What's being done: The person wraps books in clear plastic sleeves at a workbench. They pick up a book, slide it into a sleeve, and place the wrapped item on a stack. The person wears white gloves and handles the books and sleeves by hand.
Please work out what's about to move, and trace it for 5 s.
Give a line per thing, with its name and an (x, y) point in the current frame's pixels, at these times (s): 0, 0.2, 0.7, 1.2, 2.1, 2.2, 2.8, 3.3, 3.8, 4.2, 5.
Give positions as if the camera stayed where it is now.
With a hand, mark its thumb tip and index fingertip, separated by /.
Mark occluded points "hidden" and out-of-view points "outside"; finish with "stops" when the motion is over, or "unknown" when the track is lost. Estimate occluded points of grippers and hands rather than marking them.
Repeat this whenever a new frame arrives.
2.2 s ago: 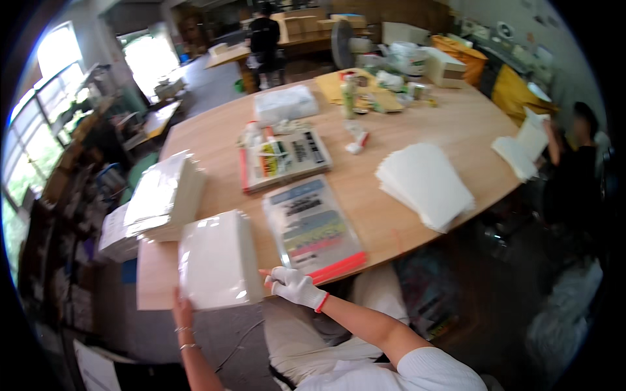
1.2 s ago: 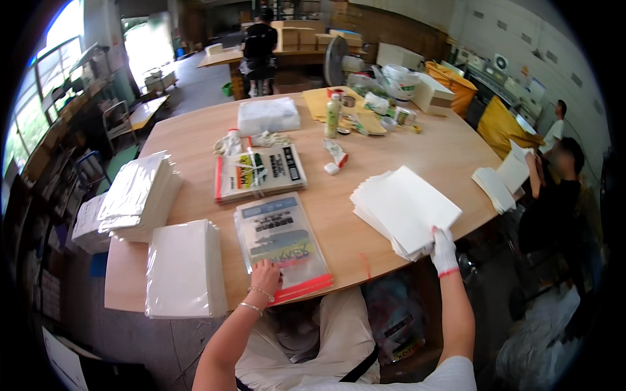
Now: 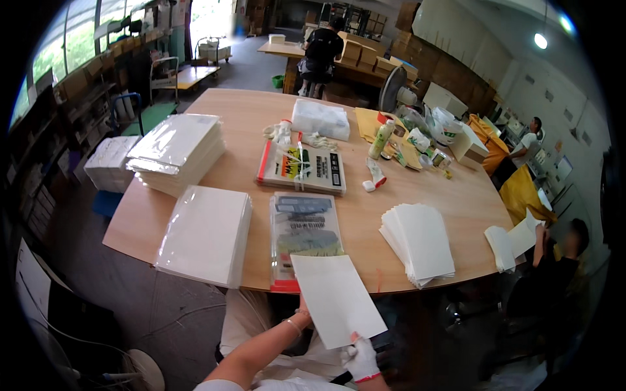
thin white booklet: (336, 297) (330, 270) (326, 260) (323, 262) (319, 267) (321, 270) (200, 230) stops
thin white booklet: hidden hidden hidden hidden hidden hidden (436, 241) (436, 241) (436, 235) (422, 258) (346, 300)
clear plastic sleeve: (311, 246) (329, 266) (326, 262) (323, 264) (319, 267) (321, 270) (200, 230) stops
left hand: (318, 295)/(322, 291) (319, 317)/(321, 312) (291, 308)/(299, 311) (283, 313)/(287, 310) (283, 295)/(280, 295) (287, 294)/(284, 291) (160, 254)/(156, 236) (226, 265)/(227, 251) (293, 274)/(301, 261) (293, 255)/(298, 253) (300, 276)/(300, 272)
right hand: (355, 333)/(352, 333) (340, 309)/(335, 308) (304, 313)/(306, 310) (411, 341)/(411, 342) (353, 301)/(357, 298) (349, 306)/(352, 297) (227, 268)/(226, 263) (415, 283)/(424, 273) (451, 265)/(444, 267) (436, 292)/(433, 283) (365, 333)/(363, 329)

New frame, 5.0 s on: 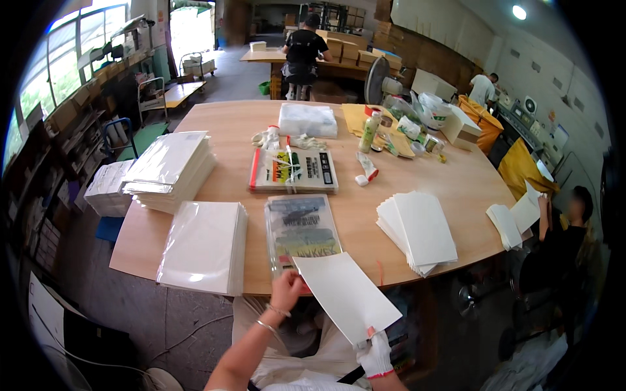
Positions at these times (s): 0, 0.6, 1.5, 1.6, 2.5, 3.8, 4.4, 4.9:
thin white booklet: (345, 295) (322, 258) (317, 260) (319, 260) (315, 262) (305, 272) (201, 243) (200, 244)
clear plastic sleeve: (303, 239) (321, 262) (315, 263) (317, 263) (315, 262) (305, 272) (201, 243) (200, 244)
thin red peel-off strip: hidden hidden (326, 314) (314, 317) hidden hidden hidden hidden
left hand: (299, 278)/(299, 273) (326, 316)/(328, 310) (279, 312)/(287, 315) (283, 313)/(293, 316) (275, 315)/(281, 316) (273, 299)/(271, 292) (158, 272)/(150, 259) (269, 299)/(271, 296)
right hand: (370, 327)/(368, 322) (340, 299)/(335, 300) (364, 296)/(367, 294) (341, 307)/(345, 306) (416, 347)/(418, 347) (332, 310)/(332, 301) (251, 283)/(249, 278) (421, 266)/(429, 258)

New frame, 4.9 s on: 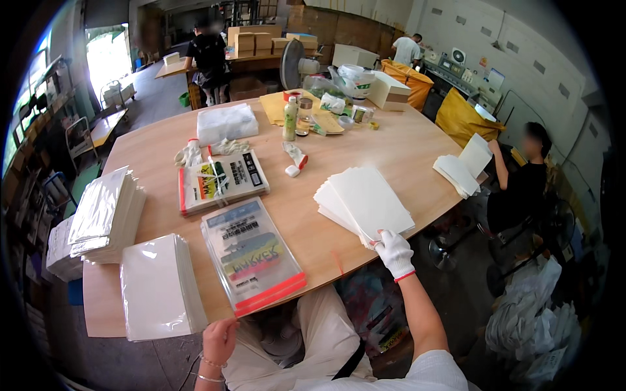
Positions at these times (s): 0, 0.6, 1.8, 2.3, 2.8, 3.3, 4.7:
thin white booklet: (374, 201) (381, 202) (303, 302) (270, 261) (271, 265) (269, 268) (152, 276)
clear plastic sleeve: (253, 254) (254, 252) (255, 257) (271, 262) (271, 267) (269, 268) (152, 276)
left hand: (233, 326)/(233, 322) (246, 280)/(244, 277) (287, 297)/(281, 290) (296, 315)/(294, 309) (257, 326)/(268, 323) (252, 331)/(253, 328) (127, 318)/(124, 308)
right hand: (377, 242)/(382, 232) (403, 224)/(400, 221) (340, 329)/(340, 325) (300, 294)/(294, 294) (267, 330)/(268, 326) (389, 306)/(391, 305) (197, 305)/(191, 298)

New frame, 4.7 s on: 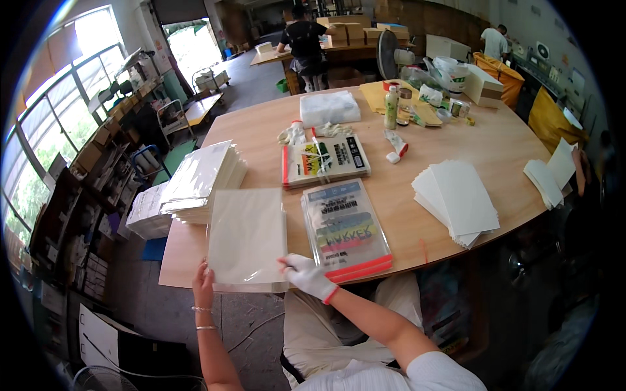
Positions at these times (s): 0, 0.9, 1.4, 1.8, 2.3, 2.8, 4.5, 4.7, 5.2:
thin white booklet: (465, 196) (460, 191) (465, 210) (450, 246) (390, 270) (388, 274) (363, 245) stops
clear plastic sleeve: (345, 229) (345, 229) (345, 229) (348, 229) (343, 226) (342, 229) (363, 246) stops
left hand: (209, 271)/(208, 261) (333, 267)/(337, 254) (339, 260)/(338, 253) (339, 250)/(338, 246) (332, 246)/(329, 247) (343, 263)/(326, 249) (328, 306)/(334, 306) (332, 302)/(332, 293) (335, 289)/(328, 292)
right hand: (285, 267)/(281, 261) (466, 223)/(466, 225) (486, 236)/(484, 231) (476, 277)/(476, 264) (423, 300)/(420, 294) (420, 301)/(418, 297) (461, 306)/(463, 308) (422, 292)/(424, 279) (400, 269)/(406, 271)

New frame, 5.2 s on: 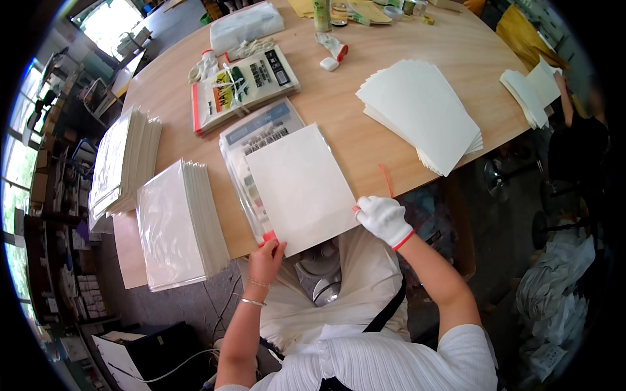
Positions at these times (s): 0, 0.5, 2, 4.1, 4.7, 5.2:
thin white booklet: (302, 189) (310, 197) (169, 227) stops
thin white booklet: hidden (425, 112) (427, 108) (310, 192) (300, 185) (297, 190)
clear plastic sleeve: (302, 189) (310, 197) (169, 227) stops
clear plastic sleeve: hidden hidden (273, 169) (315, 190) (299, 188) (297, 190)
thin red peel-off strip: hidden hidden hidden hidden (348, 243) (471, 208)
left hand: (283, 245)/(277, 249) (281, 244)/(270, 229) (266, 253)/(267, 234) (338, 252)/(340, 247) (296, 257)/(308, 252) (283, 262)/(287, 255)
right hand: (358, 208)/(367, 210) (363, 227)/(362, 214) (458, 159)/(458, 151) (349, 239)/(344, 235) (307, 263)/(308, 259) (459, 222)/(460, 222)

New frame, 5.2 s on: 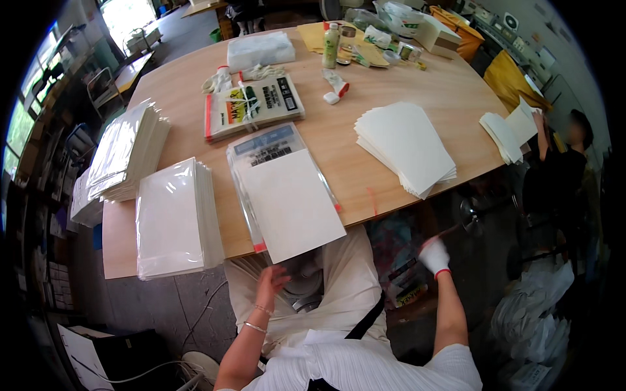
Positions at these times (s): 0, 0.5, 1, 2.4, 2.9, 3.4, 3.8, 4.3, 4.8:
thin white booklet: (291, 204) (291, 209) (291, 208) (169, 221) stops
thin white booklet: hidden hidden (415, 146) (415, 146) (411, 140) (335, 252) (329, 222) (339, 239) (306, 207)
clear plastic sleeve: (291, 204) (291, 209) (291, 208) (169, 221) stops
clear plastic sleeve: hidden hidden hidden (282, 182) (282, 182) (276, 179) (271, 179) (277, 184) (310, 208)
left hand: (272, 269)/(276, 264) (275, 269)/(272, 267) (264, 256)/(265, 258) (246, 260)/(246, 255) (278, 220)/(275, 212) (268, 205)/(270, 197) (266, 198)/(269, 205) (306, 234)/(295, 220) (334, 263)/(332, 256)
right hand: (434, 244)/(435, 245) (349, 242)/(348, 239) (345, 229)/(352, 230) (425, 199)/(427, 189) (446, 160)/(441, 165) (391, 250)/(380, 240) (376, 251)/(371, 250) (378, 271)/(374, 265) (346, 244)/(339, 242)

